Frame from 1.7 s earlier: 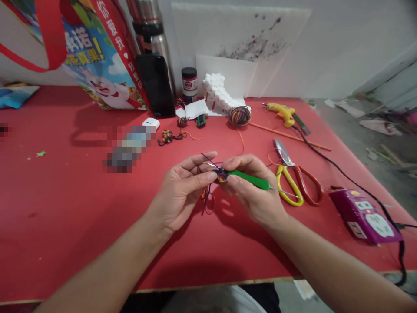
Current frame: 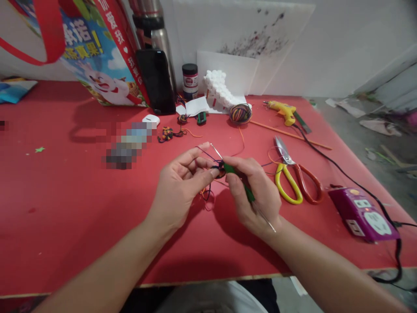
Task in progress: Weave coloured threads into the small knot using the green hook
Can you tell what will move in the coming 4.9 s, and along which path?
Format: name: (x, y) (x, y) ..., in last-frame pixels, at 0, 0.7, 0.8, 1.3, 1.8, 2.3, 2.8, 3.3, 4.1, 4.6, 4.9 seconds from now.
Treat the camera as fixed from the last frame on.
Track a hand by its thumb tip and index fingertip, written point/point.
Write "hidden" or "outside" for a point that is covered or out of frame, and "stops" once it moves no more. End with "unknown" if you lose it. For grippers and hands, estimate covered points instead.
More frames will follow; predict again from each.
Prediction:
green-handled crochet hook: (242, 183) (246, 175) (245, 170) (244, 172) (252, 173) (254, 170) (259, 169) (252, 180) (244, 185) (228, 197) (241, 198)
small knot of coloured threads: (219, 170) (218, 171) (216, 171) (221, 181) (223, 183) (218, 179) (215, 174) (210, 172) (213, 170) (211, 169) (210, 168)
left hand: (224, 169)/(211, 147) (220, 172)/(215, 146) (218, 171)/(213, 143) (224, 183)/(222, 146) (222, 186)/(222, 148) (220, 181)/(217, 145) (215, 174)/(211, 143) (212, 169)/(203, 144) (216, 166)/(203, 146) (214, 171)/(206, 142) (209, 166)/(206, 138)
right hand: (228, 177)/(221, 162) (240, 170)/(226, 160) (242, 162)/(227, 162) (242, 158)/(233, 169) (248, 158)/(241, 170) (247, 157)/(241, 167) (242, 157)/(239, 167) (236, 166)/(224, 175) (230, 177)/(215, 177) (214, 189)/(206, 173) (224, 188)/(213, 180)

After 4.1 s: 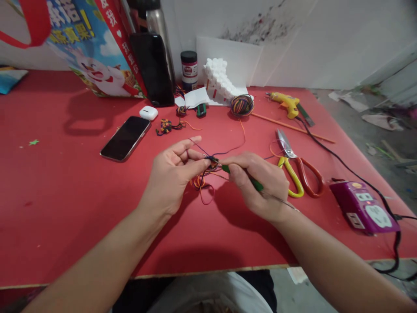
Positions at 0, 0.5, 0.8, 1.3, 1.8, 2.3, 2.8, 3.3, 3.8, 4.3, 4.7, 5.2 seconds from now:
green-handled crochet hook: (245, 177) (228, 189) (242, 191) (258, 172) (262, 172) (262, 174) (262, 164) (253, 167) (244, 162) (244, 169) (245, 162) (248, 163)
left hand: (216, 159)/(202, 138) (214, 163)/(205, 133) (208, 158)/(206, 129) (212, 164)/(212, 129) (213, 161)/(210, 132) (211, 164)/(209, 135) (217, 163)/(213, 140) (224, 164)/(215, 138) (222, 159)/(210, 133) (227, 163)/(212, 136) (230, 161)/(215, 134) (220, 159)/(211, 133)
right hand: (230, 169)/(215, 169) (213, 182)/(205, 165) (224, 180)/(213, 172) (238, 159)/(228, 168) (242, 158)/(231, 166) (243, 158)/(230, 166) (244, 150)/(238, 161) (245, 152)/(233, 160) (236, 149)/(224, 153) (231, 159)/(221, 156) (244, 143)/(226, 149) (247, 146)/(228, 152)

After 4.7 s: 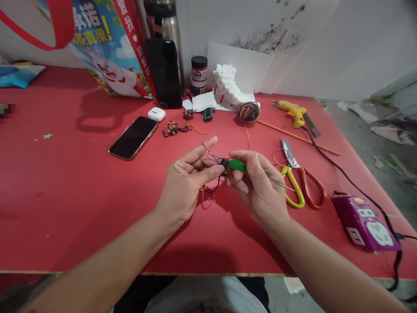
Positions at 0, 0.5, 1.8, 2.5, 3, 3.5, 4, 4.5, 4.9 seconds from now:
green-handled crochet hook: (248, 170) (251, 172) (243, 185) (257, 181) (271, 179) (257, 173) (243, 168) (244, 183) (248, 176)
small knot of coloured threads: (224, 167) (223, 167) (223, 166) (215, 167) (217, 175) (221, 179) (219, 166) (220, 166) (220, 174)
left hand: (234, 169)/(220, 141) (224, 165)/(217, 140) (232, 170)/(215, 140) (223, 172)/(211, 139) (224, 173)/(218, 144) (233, 176)/(225, 144) (224, 165)/(217, 137) (228, 168)/(215, 138) (229, 176)/(222, 145)
right hand: (248, 152)/(231, 156) (251, 156)/(233, 160) (228, 177)/(223, 164) (250, 168)/(235, 168) (263, 162)/(247, 168) (256, 154)/(242, 168) (245, 151)/(232, 160) (228, 175)/(221, 165) (249, 160)/(226, 166)

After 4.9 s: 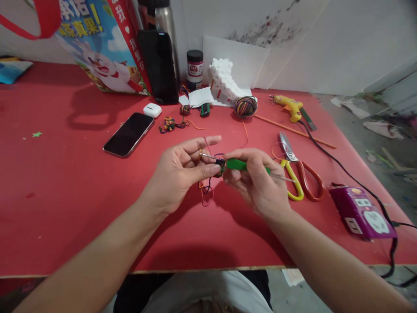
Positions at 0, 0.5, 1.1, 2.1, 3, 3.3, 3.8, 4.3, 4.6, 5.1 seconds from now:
green-handled crochet hook: (248, 168) (253, 168) (257, 164) (260, 164) (264, 169) (258, 182) (232, 186) (238, 194) (248, 199) (269, 169)
small knot of coloured threads: (219, 168) (227, 183) (228, 177) (225, 182) (218, 175) (217, 171) (215, 160) (215, 161) (214, 162) (218, 167)
left hand: (229, 168)/(221, 139) (231, 187)/(239, 157) (227, 181)/(233, 150) (230, 186)/(236, 154) (221, 175)/(223, 152) (220, 171)/(219, 147) (220, 160)/(214, 138) (215, 162)/(216, 129) (210, 163)/(216, 130) (220, 169)/(229, 137)
right hand: (249, 151)/(225, 159) (251, 139)/(238, 173) (258, 131)/(243, 167) (260, 134)/(248, 166) (252, 145)/(239, 171) (240, 165)/(233, 183) (211, 185)/(212, 166) (218, 186)/(217, 171) (229, 184)/(220, 179) (259, 144)/(240, 166)

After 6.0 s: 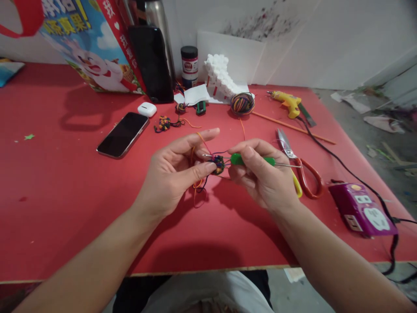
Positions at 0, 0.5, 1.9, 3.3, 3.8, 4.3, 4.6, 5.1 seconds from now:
green-handled crochet hook: (253, 161) (254, 163) (249, 164) (235, 178) (243, 178) (251, 176) (255, 177) (258, 176)
small knot of coloured threads: (218, 164) (221, 165) (221, 163) (215, 163) (208, 162) (206, 160) stops
left hand: (221, 163)/(214, 132) (225, 166)/(217, 132) (227, 165)/(215, 133) (224, 158)/(202, 118) (216, 161)/(205, 127) (214, 160)/(202, 124) (214, 159)/(203, 124) (216, 159)/(207, 134)
right hand: (242, 146)/(233, 154) (245, 150)/(233, 157) (246, 144)/(231, 153) (221, 172)/(208, 156) (226, 179)/(214, 159) (234, 173)/(219, 161) (236, 172)/(220, 164) (235, 173)/(219, 169)

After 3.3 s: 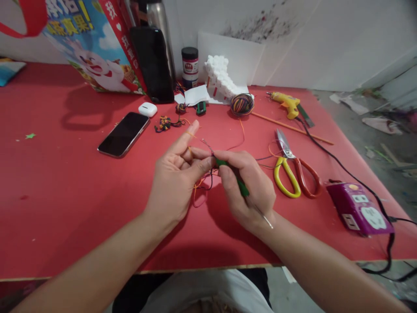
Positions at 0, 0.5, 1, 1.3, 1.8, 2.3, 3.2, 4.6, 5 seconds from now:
green-handled crochet hook: (235, 177) (242, 177) (249, 174) (253, 175) (257, 174) (260, 173) (242, 160) (242, 166) (244, 166)
small knot of coloured threads: (214, 163) (208, 161) (206, 159) (205, 159) (204, 161) (203, 165) (216, 158) (213, 161) (214, 161)
left hand: (224, 157)/(202, 118) (216, 160)/(205, 126) (214, 159)/(202, 124) (213, 158)/(204, 124) (216, 158)/(207, 134) (213, 162)/(208, 129) (219, 159)/(208, 128) (222, 162)/(206, 124) (224, 162)/(207, 125)
right hand: (221, 171)/(208, 155) (225, 178)/(214, 157) (234, 171)/(219, 159) (235, 171)/(219, 163) (235, 171)/(219, 168) (240, 172)/(227, 165) (238, 150)/(225, 148) (231, 162)/(221, 152) (234, 162)/(222, 156)

